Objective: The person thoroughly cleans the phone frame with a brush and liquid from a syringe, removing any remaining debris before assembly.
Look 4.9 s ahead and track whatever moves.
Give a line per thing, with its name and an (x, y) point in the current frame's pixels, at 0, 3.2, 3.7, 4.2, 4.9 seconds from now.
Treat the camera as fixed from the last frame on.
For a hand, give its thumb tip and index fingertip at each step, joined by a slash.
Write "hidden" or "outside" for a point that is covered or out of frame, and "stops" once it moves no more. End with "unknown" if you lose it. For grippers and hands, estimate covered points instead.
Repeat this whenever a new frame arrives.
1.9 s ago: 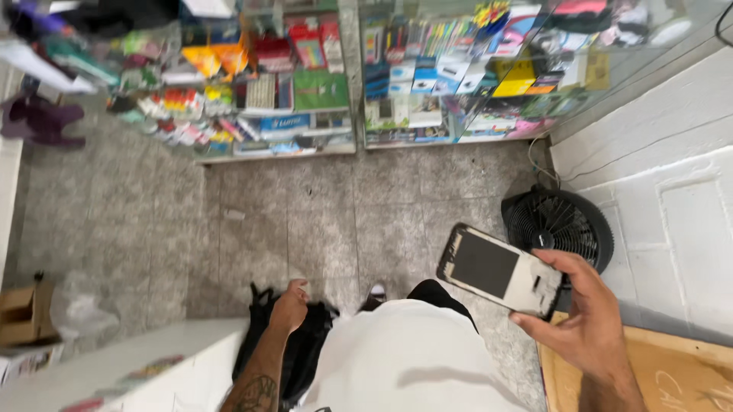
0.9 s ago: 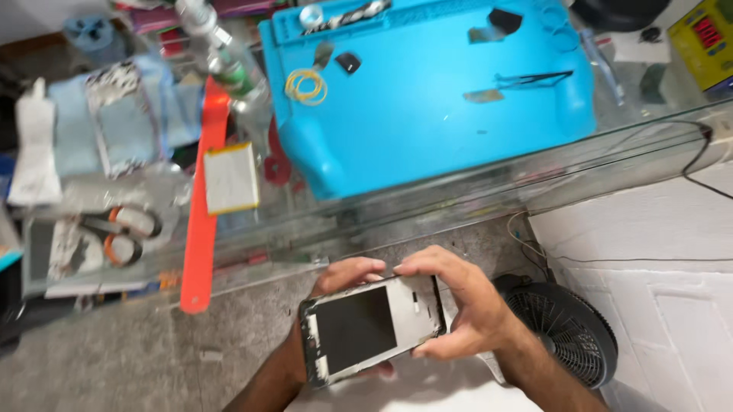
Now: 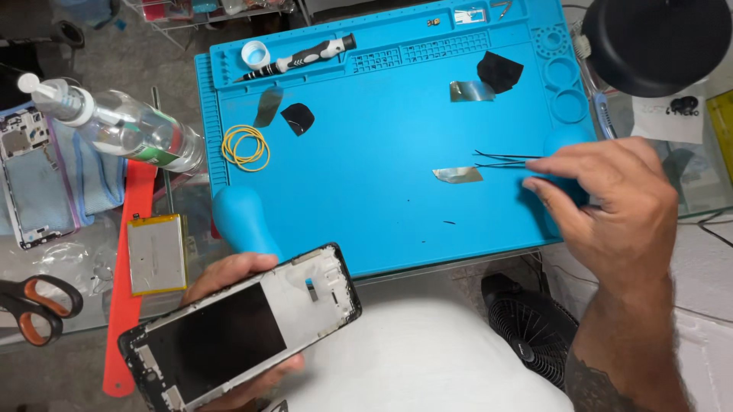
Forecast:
black and silver phone frame: (240, 330) (274, 265) (250, 276) (267, 277) (348, 297)
left hand: (297, 367)/(243, 270) (314, 305)/(265, 222) (250, 341)/(257, 229) (272, 327)/(298, 235) (331, 342)/(385, 268)

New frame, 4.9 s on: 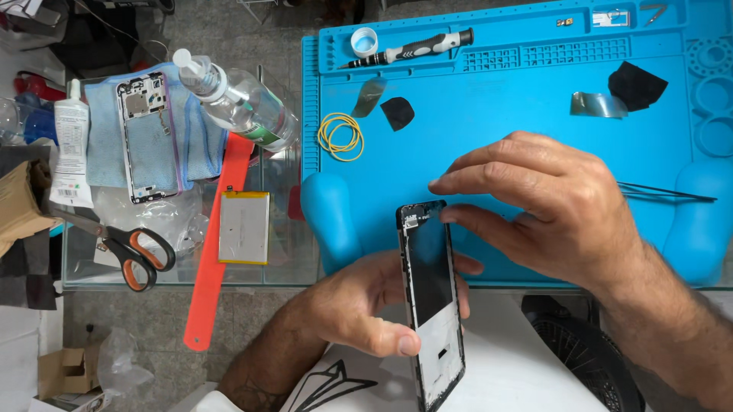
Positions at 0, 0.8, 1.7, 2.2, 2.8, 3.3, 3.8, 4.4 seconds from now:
black and silver phone frame: (432, 304) (438, 312) (448, 333) (455, 361) (461, 374) (448, 377) (440, 354) (443, 339)
left hand: (417, 350)/(469, 280) (429, 356)/(459, 304) (423, 396)/(469, 348) outside/(483, 368) outside/(480, 367) outside/(494, 358) outside/(501, 321) (409, 389)/(503, 312)
right hand: (441, 223)/(442, 194) (441, 209)/(441, 210) (478, 235)/(468, 244) (480, 257)/(472, 263) (482, 270)/(476, 282) (492, 274)/(499, 276) (629, 270)/(618, 258) (562, 229)/(561, 216)

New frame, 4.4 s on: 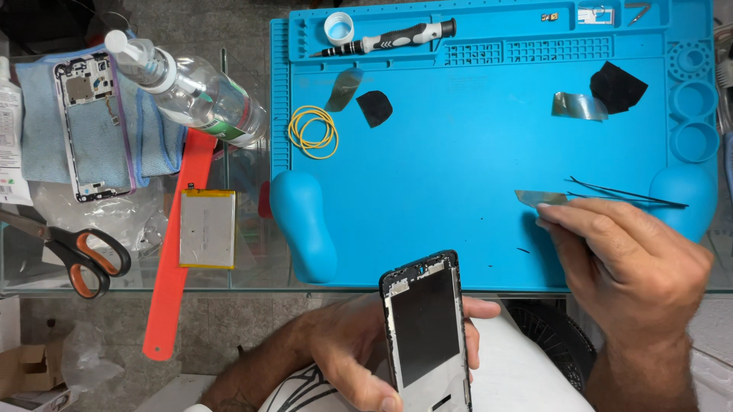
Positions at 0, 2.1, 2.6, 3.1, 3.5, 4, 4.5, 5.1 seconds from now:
black and silver phone frame: (427, 343) hidden hidden (406, 294) (401, 296) stops
right hand: (546, 227)/(547, 213) (590, 279)/(599, 278) (592, 281)/(606, 283) (596, 288)/(631, 288) (588, 284)/(627, 265) (603, 273)/(611, 269) (605, 280)/(623, 286) (647, 263)/(634, 273)

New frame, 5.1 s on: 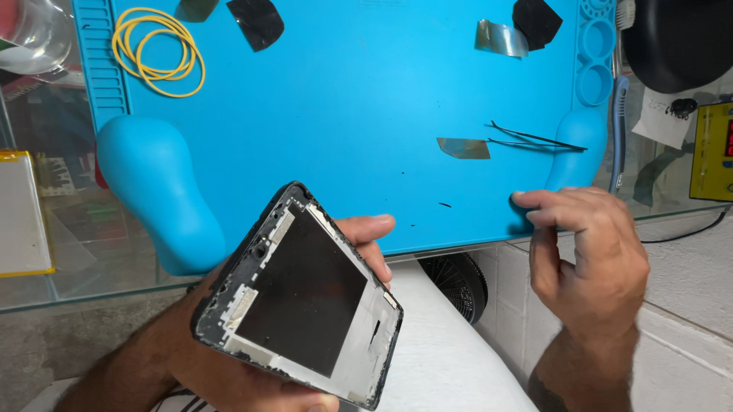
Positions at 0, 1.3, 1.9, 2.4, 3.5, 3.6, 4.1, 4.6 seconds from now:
black and silver phone frame: (307, 300) (355, 297) (362, 295) (368, 300) (348, 322) (349, 322) (351, 326) (340, 328)
left hand: (332, 400)/(378, 234) (352, 387)/(384, 287) (356, 377)/(382, 285) (356, 386)/(387, 292) (316, 404)/(375, 331) (315, 404)/(376, 333) (316, 411)/(376, 332) outside/(382, 318)
right hand: (549, 217)/(540, 228) (358, 216)/(369, 191) (346, 250)/(345, 197) (357, 279)/(380, 215) (358, 210)/(363, 203) (359, 207)/(366, 203) (384, 213)/(370, 216) (463, 196)/(455, 208)

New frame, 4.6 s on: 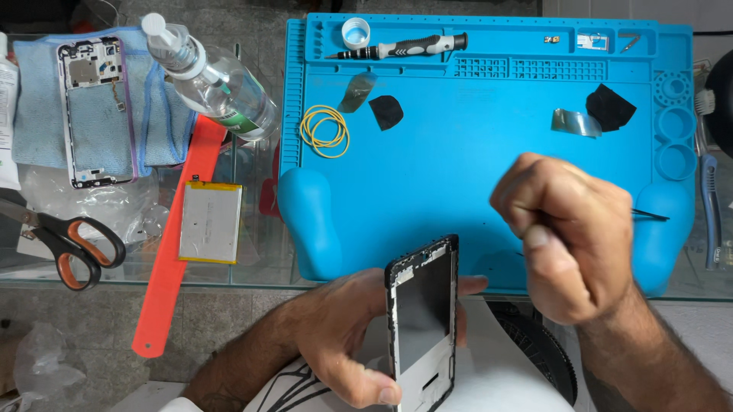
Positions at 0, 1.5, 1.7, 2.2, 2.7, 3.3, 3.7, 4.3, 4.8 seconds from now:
black and silver phone frame: (423, 330) (440, 330) (441, 331) (438, 335) (434, 329) (434, 328) (434, 332) stops
left hand: (396, 400)/(457, 333) (425, 396)/(455, 334) (424, 399)/(456, 333) (420, 401)/(457, 338) (414, 397)/(472, 315) (419, 400)/(476, 298) (420, 399)/(473, 329) (419, 404)/(466, 343) (414, 403)/(460, 348)
right hand: (531, 228)/(526, 242) (444, 270)/(451, 245) (453, 279)/(465, 257) (458, 275)/(463, 256) (587, 281)/(568, 281) (518, 237)/(529, 237) (476, 270)/(476, 247) (459, 268)/(458, 246) (452, 266)/(470, 255)

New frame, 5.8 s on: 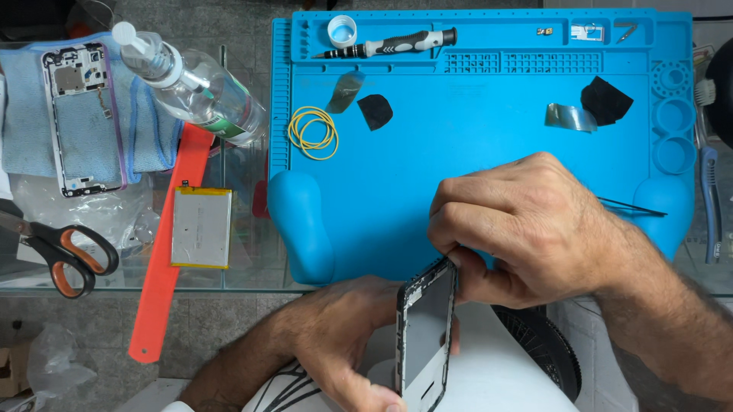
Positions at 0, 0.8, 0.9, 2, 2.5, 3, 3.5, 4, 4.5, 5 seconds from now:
left hand: (403, 409)/(447, 353) (399, 404)/(453, 349) (398, 402)/(456, 345) (406, 411)/(455, 344) outside/(457, 344) outside/(454, 338) outside/(469, 312) stops
right hand: (463, 250)/(453, 255) (457, 240)/(454, 255) (464, 241)/(462, 255) (517, 306)/(513, 319) (510, 322)/(513, 297) (522, 311)/(523, 318) (552, 340)/(561, 360) (617, 348)/(609, 369) (608, 260)/(613, 268) (589, 258)/(618, 268)

